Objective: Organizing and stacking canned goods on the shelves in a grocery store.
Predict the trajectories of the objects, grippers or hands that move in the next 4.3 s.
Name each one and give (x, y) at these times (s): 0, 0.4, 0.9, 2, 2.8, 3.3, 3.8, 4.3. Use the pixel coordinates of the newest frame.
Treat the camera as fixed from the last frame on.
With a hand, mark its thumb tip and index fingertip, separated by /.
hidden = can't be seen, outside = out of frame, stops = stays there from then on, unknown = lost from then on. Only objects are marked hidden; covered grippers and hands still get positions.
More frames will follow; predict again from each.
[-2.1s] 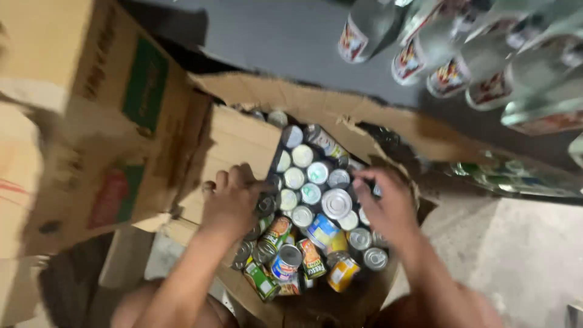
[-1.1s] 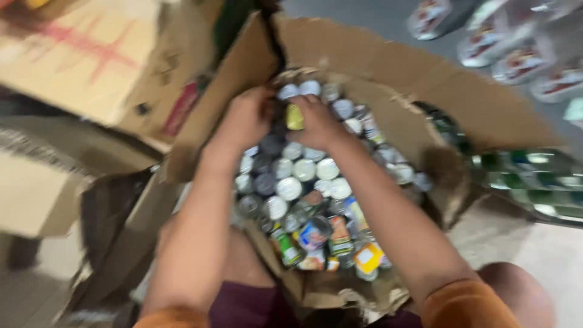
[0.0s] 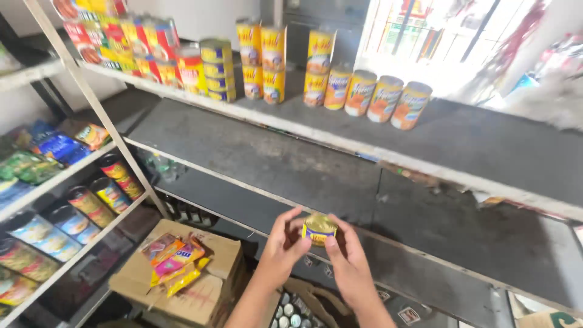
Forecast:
short yellow and blue Reno can: (320, 230) (328, 148) (254, 42) (244, 24) stops
left hand: (312, 246)/(302, 208) (319, 159)/(318, 133) (238, 45)/(240, 17) (228, 28)/(234, 6) (226, 28)/(230, 13) (226, 32)/(230, 14) (226, 31)/(229, 19) (223, 31)/(230, 20)
right hand: (331, 236)/(328, 218) (334, 169)/(341, 146) (251, 53)/(265, 25) (239, 33)/(257, 16) (236, 33)/(253, 13) (235, 34)/(250, 12) (235, 34)/(251, 14) (231, 44)/(251, 14)

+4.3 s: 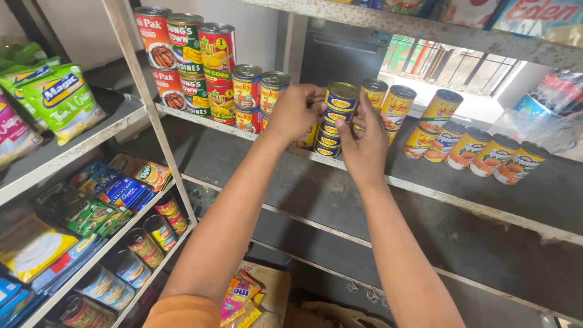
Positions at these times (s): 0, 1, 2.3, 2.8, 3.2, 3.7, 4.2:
left hand: (324, 107)/(328, 96) (314, 152)/(313, 140) (328, 149)/(319, 132) (327, 153)/(319, 135) stops
right hand: (338, 122)/(360, 95) (331, 139)/(342, 126) (336, 141)/(347, 127) (338, 142)/(346, 128) (337, 142)/(346, 129) (337, 142)/(347, 129) (336, 148)/(351, 132)

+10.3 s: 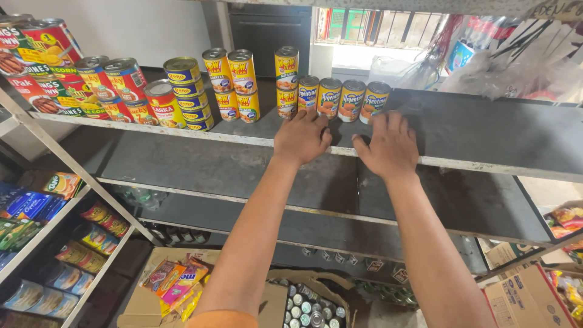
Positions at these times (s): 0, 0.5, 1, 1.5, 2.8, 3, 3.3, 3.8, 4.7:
right hand: (356, 138)/(375, 122) (355, 137)/(369, 133) (347, 143)/(367, 127) (353, 148)/(366, 135) (335, 287)/(334, 279) (334, 272)/(332, 267) (335, 267)/(333, 262) (329, 291)/(320, 275) (328, 289)/(320, 270)

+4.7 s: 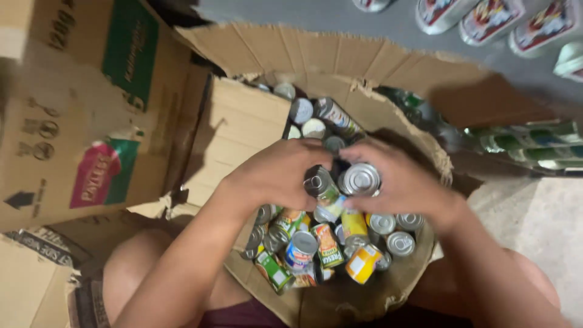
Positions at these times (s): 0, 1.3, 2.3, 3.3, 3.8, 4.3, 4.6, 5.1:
green Fresca tuna can: (322, 186) (362, 160) (356, 159) (354, 166) (386, 152) (380, 142) (395, 124) hidden
green Fresca tuna can: hidden hidden hidden (314, 176) (327, 199) (350, 192) (360, 195) hidden
left hand: (313, 204)/(327, 173) (329, 200)/(334, 194) (307, 214)/(311, 198) (328, 168)/(311, 161) (344, 205)/(347, 174) (366, 208)/(366, 171) (381, 199)/(364, 135) unknown
right hand: (348, 206)/(341, 155) (404, 135)/(341, 151) (372, 132)/(337, 143) (357, 162)/(333, 151) (383, 153)/(379, 124) (374, 154)/(377, 117) (378, 163)/(393, 104) unknown

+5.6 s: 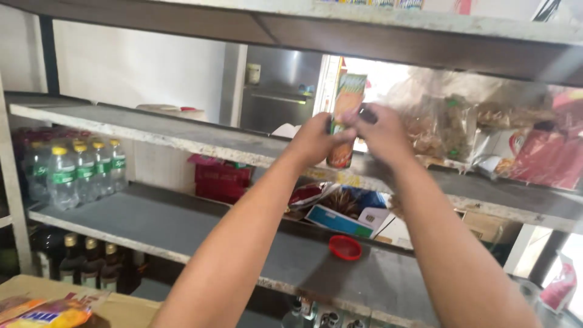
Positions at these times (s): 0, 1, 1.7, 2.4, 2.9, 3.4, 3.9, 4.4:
left hand: (356, 134)/(341, 124) (351, 154)/(332, 125) outside outside outside outside outside outside
right hand: (350, 114)/(351, 113) (358, 138)/(378, 128) outside outside outside outside outside outside

